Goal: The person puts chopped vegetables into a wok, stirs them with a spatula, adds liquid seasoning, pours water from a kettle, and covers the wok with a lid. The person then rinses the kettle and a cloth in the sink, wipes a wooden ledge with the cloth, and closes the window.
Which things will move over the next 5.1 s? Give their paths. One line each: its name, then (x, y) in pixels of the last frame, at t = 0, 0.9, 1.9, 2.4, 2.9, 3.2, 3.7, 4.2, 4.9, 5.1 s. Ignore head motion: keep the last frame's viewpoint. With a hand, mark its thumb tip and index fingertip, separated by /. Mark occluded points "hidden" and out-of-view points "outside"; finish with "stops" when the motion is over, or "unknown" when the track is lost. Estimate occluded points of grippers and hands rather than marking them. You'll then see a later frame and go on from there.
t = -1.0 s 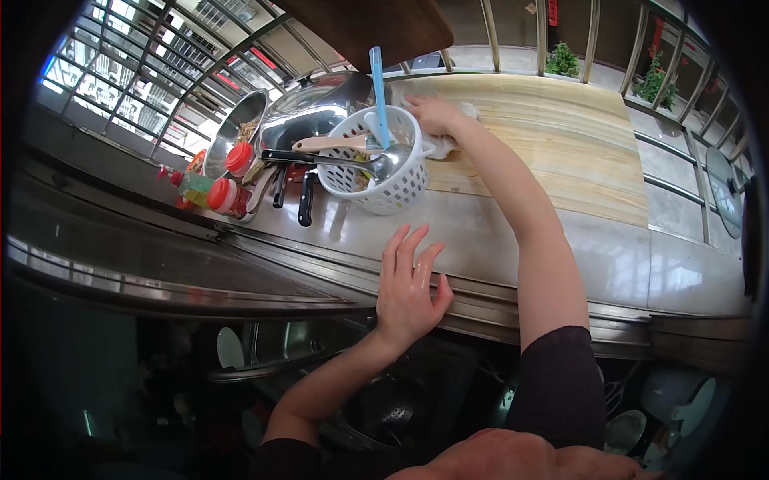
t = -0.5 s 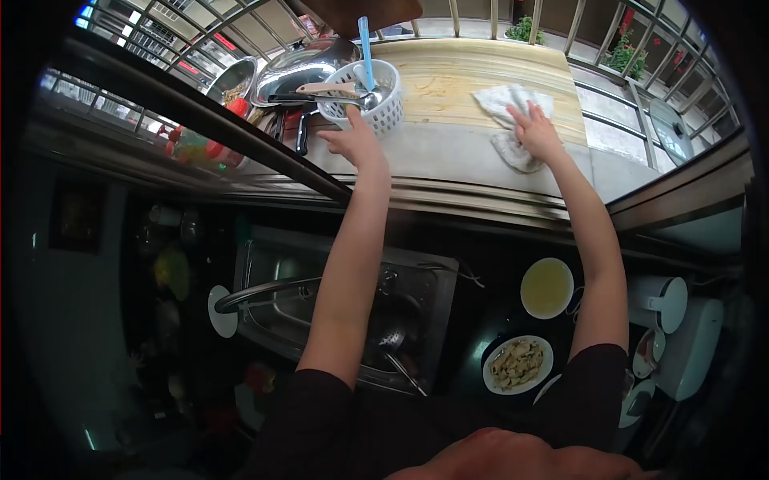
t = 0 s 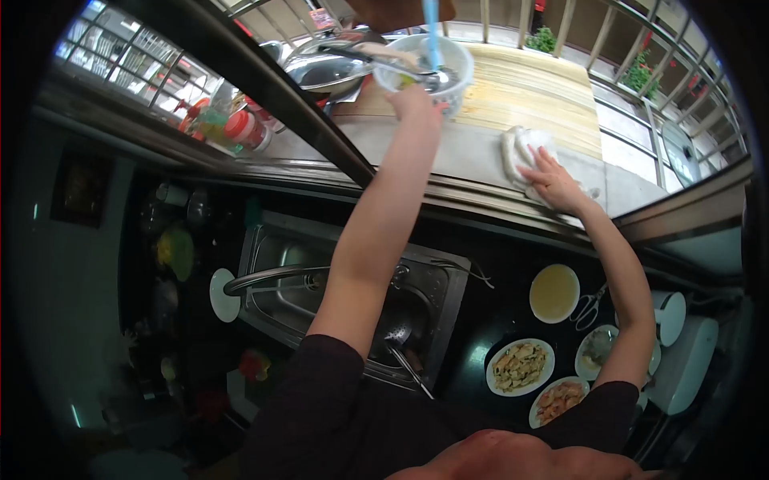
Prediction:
white cloth: (526, 156) (416, 82) (330, 120) (289, 144) (512, 158) (582, 167) (494, 74) (593, 152) (483, 175) (461, 249)
white plastic utensil basket: (424, 74) (492, 58) (499, 57) (494, 54) (452, 80) (417, 117) (393, 112) (406, 110) (409, 116) (409, 116)
left hand: (408, 84)/(396, 85) (466, 77)/(436, 65) (454, 76)/(444, 67) (446, 81)/(439, 59) (431, 108)/(432, 92) (409, 143)/(404, 130) (396, 138)/(381, 126) (406, 143)/(402, 137) (247, 348)/(249, 340) (207, 330)/(209, 325)
right hand: (536, 183)/(518, 167) (398, 76)/(386, 71) (436, 149)/(422, 141) (307, 149)/(289, 143) (520, 172)/(501, 149) (563, 176)/(571, 151) (480, 72)/(476, 57) (585, 146)/(599, 140) (484, 158)/(484, 155) (470, 218)/(474, 209)

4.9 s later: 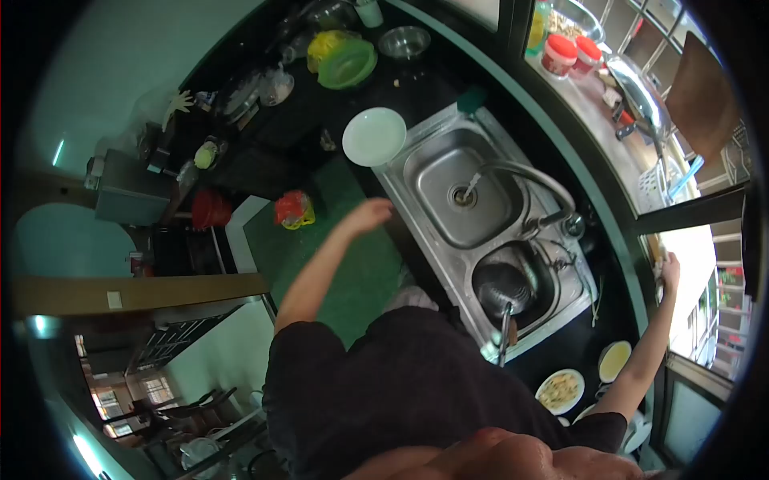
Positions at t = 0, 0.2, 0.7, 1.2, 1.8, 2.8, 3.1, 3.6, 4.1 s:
white cloth: (658, 266) (641, 299) (461, 197) (456, 184) hidden hidden hidden hidden hidden
green plastic basin: (347, 64) (347, 64) (347, 64) (343, 70) (577, 259) (711, 251) (712, 253) (712, 253) hidden
frosted sliding window pane: (690, 416) (690, 416) (690, 416) (690, 416) (690, 416) hidden hidden (706, 379) (719, 315)
left hand: (390, 214)/(393, 205) (341, 157)/(342, 152) (338, 81)/(343, 93) (332, 92)/(336, 92) (530, 176)/(538, 190) (700, 242)/(696, 240) (694, 244)/(688, 244) (648, 332)/(655, 334) (565, 270)/(572, 273)
right hand: (664, 258)/(663, 255) (657, 289)/(656, 285) (470, 218)/(474, 211) (470, 189)/(469, 193) (451, 238)/(455, 235) (685, 373)/(692, 389) (687, 375)/(689, 389) (683, 339)/(692, 349) (666, 259)/(686, 275)

